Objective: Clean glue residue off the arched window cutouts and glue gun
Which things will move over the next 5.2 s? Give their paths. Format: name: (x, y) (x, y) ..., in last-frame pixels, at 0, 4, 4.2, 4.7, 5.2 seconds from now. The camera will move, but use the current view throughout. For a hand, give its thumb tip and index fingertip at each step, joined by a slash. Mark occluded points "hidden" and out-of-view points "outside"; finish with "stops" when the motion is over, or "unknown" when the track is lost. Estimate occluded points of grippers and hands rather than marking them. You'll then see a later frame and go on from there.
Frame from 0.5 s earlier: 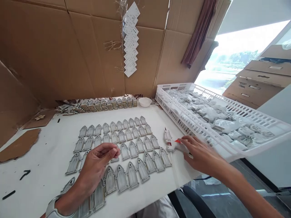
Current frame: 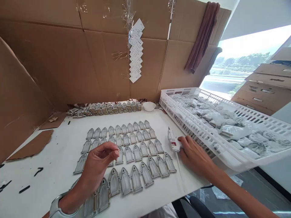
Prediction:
white hot glue gun with orange trigger: (174, 142) (153, 150) (152, 150) stops
right hand: (182, 146)/(178, 144) (151, 150)/(156, 170) (150, 150)/(154, 170) (147, 147)/(154, 165) (150, 148)/(152, 166)

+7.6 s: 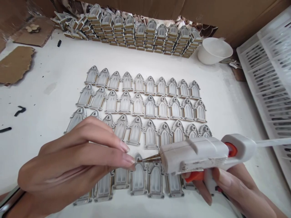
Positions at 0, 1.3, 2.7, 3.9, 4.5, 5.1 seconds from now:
left hand: (123, 154)/(129, 159) (136, 168)/(129, 162) (125, 157)/(123, 166) (118, 159)/(134, 163) (118, 158)/(132, 163) (122, 155)/(129, 164)
right hand: (213, 167)/(191, 185) (208, 171)/(196, 194) (207, 170)/(192, 190) (209, 169)/(204, 192) (210, 170)/(195, 187) (210, 170)/(192, 189)

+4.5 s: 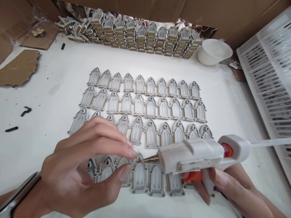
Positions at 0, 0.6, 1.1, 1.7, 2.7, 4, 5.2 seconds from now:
white hot glue gun with orange trigger: (201, 156) (201, 156) (201, 156) (206, 150) (208, 141) stops
left hand: (120, 155)/(134, 160) (124, 153)/(131, 161) (124, 154)/(131, 160) (124, 150)/(127, 156) (128, 148)/(129, 155) (124, 158)/(144, 153) (123, 158)/(144, 154)
right hand: (208, 167)/(194, 185) (209, 167)/(192, 186) (210, 168)/(192, 185) (214, 158)/(189, 180) (220, 146)/(194, 174) (217, 147)/(187, 173) (214, 146)/(192, 172)

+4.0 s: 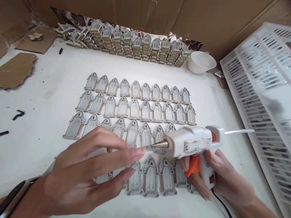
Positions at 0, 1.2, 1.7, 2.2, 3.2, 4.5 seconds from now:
white hot glue gun with orange trigger: (196, 142) (195, 142) (193, 142) (194, 142) (189, 145) (189, 146)
left hand: (121, 160)/(139, 153) (120, 160)/(139, 154) (119, 160)/(137, 152) (115, 159)/(133, 155) (112, 161)/(133, 153) (111, 161)/(132, 156)
right hand: (203, 147)/(179, 173) (201, 146)/(183, 171) (201, 147)/(181, 172) (203, 148)/(178, 174) (197, 152)/(174, 174) (198, 153)/(174, 173)

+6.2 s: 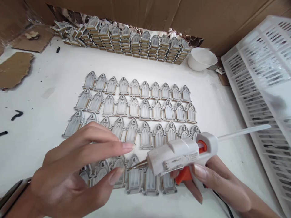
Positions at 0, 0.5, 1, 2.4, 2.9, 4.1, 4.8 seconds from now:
white hot glue gun with orange trigger: (182, 154) (184, 151) (184, 149) (180, 148) stops
left hand: (110, 160)/(129, 149) (109, 162)/(129, 151) (104, 172)/(124, 173) (102, 158)/(122, 156) (103, 150)/(124, 150) (106, 145)/(117, 150) (108, 146)/(116, 151)
right hand: (191, 163)/(167, 177) (194, 161)/(172, 177) (192, 156)/(179, 179) (186, 157)/(171, 173) (188, 157)/(173, 175) (187, 159)/(172, 173) (187, 163)/(172, 175)

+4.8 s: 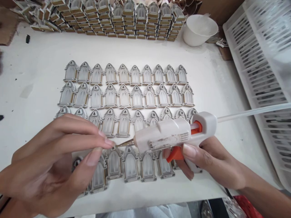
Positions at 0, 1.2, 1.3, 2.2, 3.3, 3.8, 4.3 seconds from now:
white hot glue gun with orange trigger: (173, 136) (170, 131) (168, 129) (178, 134) (173, 138) (172, 140) (177, 136)
left hand: (95, 141)/(103, 146) (93, 131)/(89, 138) unknown
right hand: (180, 149)/(167, 162) (177, 143)/(171, 166) (177, 141)/(166, 161) (180, 156)/(184, 152) (173, 162)/(170, 155) (170, 162)/(179, 155) (184, 162)/(174, 156)

